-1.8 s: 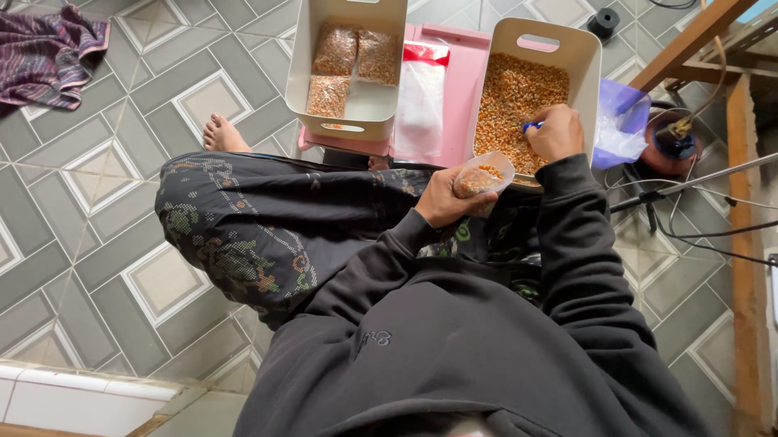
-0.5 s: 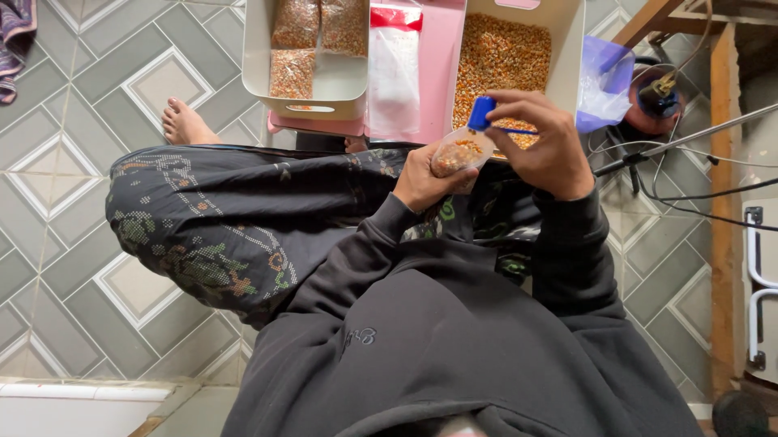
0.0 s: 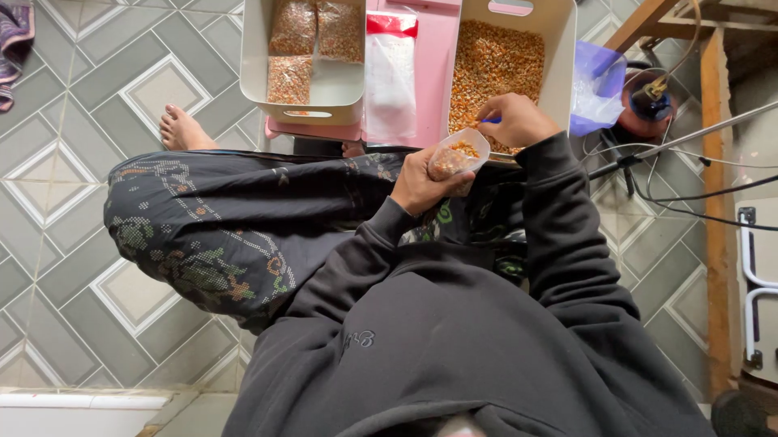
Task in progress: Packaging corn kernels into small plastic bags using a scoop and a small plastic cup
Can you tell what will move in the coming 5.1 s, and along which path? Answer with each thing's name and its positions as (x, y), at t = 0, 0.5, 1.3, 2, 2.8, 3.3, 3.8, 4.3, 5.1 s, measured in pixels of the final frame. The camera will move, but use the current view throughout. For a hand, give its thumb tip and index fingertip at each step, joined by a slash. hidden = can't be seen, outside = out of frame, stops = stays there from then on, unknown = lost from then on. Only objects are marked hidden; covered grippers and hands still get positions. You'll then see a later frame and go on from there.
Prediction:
small blue plastic scoop: (489, 119) (493, 109) (509, 98) (502, 100) (510, 99) (499, 106) (488, 128) (510, 103) (511, 98)
right hand: (479, 129)/(479, 120) (494, 102)/(494, 104) (505, 101)/(508, 96) (502, 99)/(507, 93) (510, 107)/(510, 95) (497, 98)/(499, 97) (485, 142)/(491, 119) (506, 110)/(511, 96) (508, 92)/(514, 95)

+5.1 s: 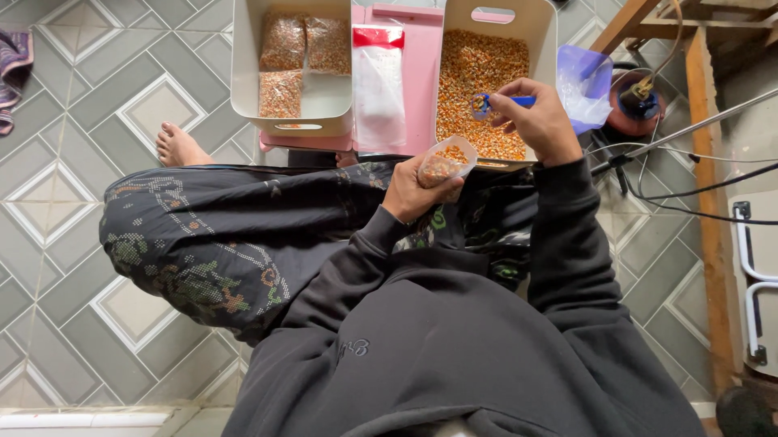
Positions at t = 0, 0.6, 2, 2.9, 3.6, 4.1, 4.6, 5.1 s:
small blue plastic scoop: (491, 104) (490, 105) (484, 123) (484, 120) (475, 120) (457, 118) (476, 97) (476, 122)
small clear plastic bag of corn kernels: (446, 161) (445, 163) (455, 197) (435, 165) (435, 158) stops
left hand: (460, 182)/(451, 157) (460, 185)/(450, 163) (461, 228)/(466, 154) (452, 191)/(442, 164) (453, 178)/(439, 164) stops
right hand: (489, 98)/(495, 101) (484, 108)/(495, 106) (442, 220)/(446, 206) (485, 135)/(489, 127) (485, 113)/(485, 119) (473, 122)/(467, 120) (492, 103)/(492, 109) (487, 118)/(481, 124)

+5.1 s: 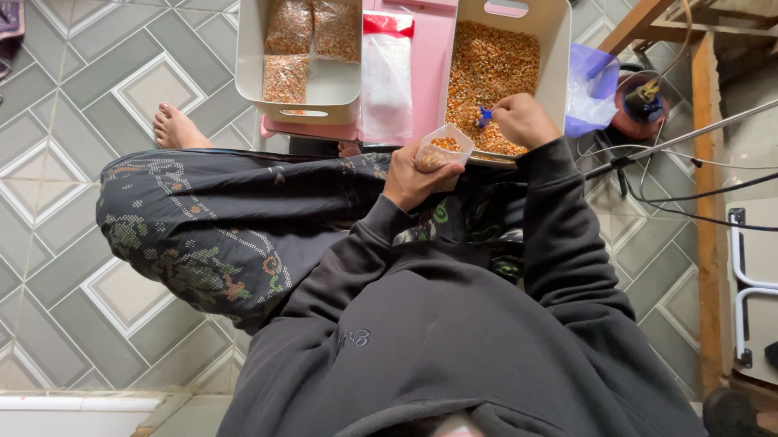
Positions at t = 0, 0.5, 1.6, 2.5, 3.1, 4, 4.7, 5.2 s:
small blue plastic scoop: (485, 117) (487, 110) (486, 116) (479, 120) (501, 93) (496, 102) (498, 130) (498, 130)
small clear plastic bag of corn kernels: (442, 149) (442, 150) (445, 153) (442, 152) (446, 153) (446, 153) (446, 159) (447, 164)
left hand: (463, 171)/(447, 151) (462, 171)/(446, 151) (463, 171)/(451, 151) (462, 172)/(446, 155) (464, 173)/(452, 150) (463, 173)/(452, 151) (467, 182)/(456, 152) (463, 190)/(453, 161)
right hand: (495, 113)/(488, 119) (503, 112)/(490, 114) (492, 122)/(488, 132) (491, 127)/(479, 126) (507, 99)/(507, 107) (509, 103)/(502, 116) (509, 132)/(500, 107) (438, 197)/(439, 155)

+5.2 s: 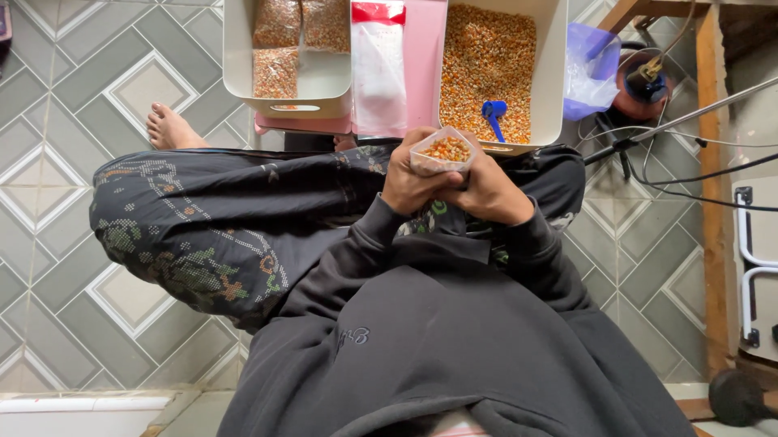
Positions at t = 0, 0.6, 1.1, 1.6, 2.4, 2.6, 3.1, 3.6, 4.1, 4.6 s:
small blue plastic scoop: (495, 115) (495, 115) (495, 115) (491, 101) (481, 97) (484, 90) (464, 110) (495, 103) stops
small clear plastic bag of corn kernels: (444, 153) (456, 162) (453, 147) (439, 134) (443, 139) (444, 140) (441, 141) (450, 144) (490, 190) (493, 212)
left hand: (461, 179)/(450, 150) (461, 171)/(461, 136) (476, 181)/(469, 156) (469, 164)/(453, 145) (463, 159)/(451, 128) (465, 160)/(453, 133) (469, 160)/(450, 137) (471, 168)/(458, 136) (493, 211)/(495, 183) (481, 218)/(481, 210)
right hand: (435, 187)/(435, 144) (432, 196)/(435, 167) (445, 196)/(455, 165) (492, 116)/(499, 112) (489, 86)/(497, 109) (492, 83)/(485, 109) (471, 121)/(477, 120) (505, 146)/(490, 99) (477, 208)/(480, 194) (481, 228)/(493, 205)

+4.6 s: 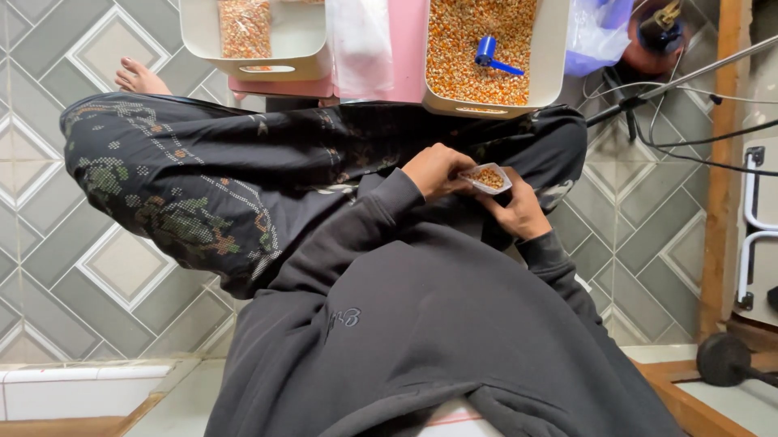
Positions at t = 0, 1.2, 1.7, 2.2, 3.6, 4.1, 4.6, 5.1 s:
small clear plastic bag of corn kernels: (486, 180) (485, 194) (485, 191) (487, 191) (437, 161) (426, 164) (429, 157) (418, 176)
left hand: (474, 186)/(474, 178) (470, 192)/(471, 190) (472, 185)/(468, 183) (476, 181)/(480, 184) (403, 146)/(392, 157) (389, 143)/(396, 153) (402, 146)/(399, 153) (387, 142)/(383, 154)
right hand: (474, 197)/(487, 172) (505, 195)/(504, 194) (507, 188)/(506, 187) (511, 184)/(508, 185) (475, 146)/(470, 155) (469, 148)/(466, 161) (468, 153)/(467, 151) (451, 207)/(453, 204)

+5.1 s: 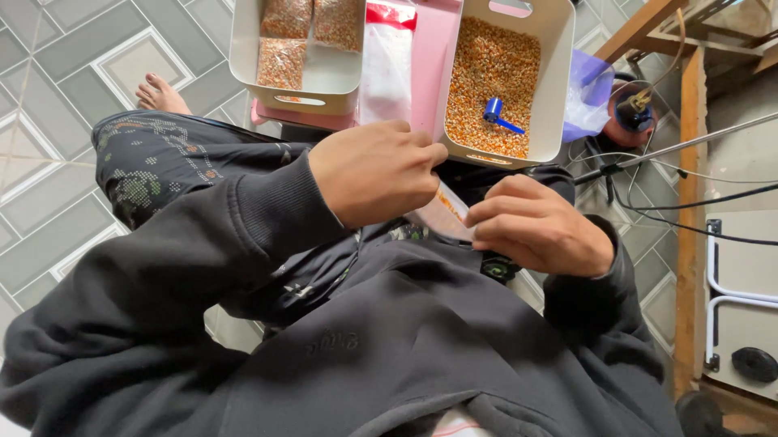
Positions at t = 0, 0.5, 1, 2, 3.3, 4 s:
small clear plastic bag of corn kernels: (442, 211) (464, 279) (475, 276) (469, 115) (453, 45) (465, 91)
left hand: (417, 178)/(412, 188) (435, 296)/(424, 270) (445, 307)/(433, 261) (465, 45)/(461, 52) (455, 93)/(457, 55) (445, 77)/(458, 74)
right hand: (472, 242)/(473, 239) (515, 306)/(497, 308) (514, 324)/(504, 305) (520, 109)/(517, 107) (510, 9)/outside (467, 74)/(472, 73)

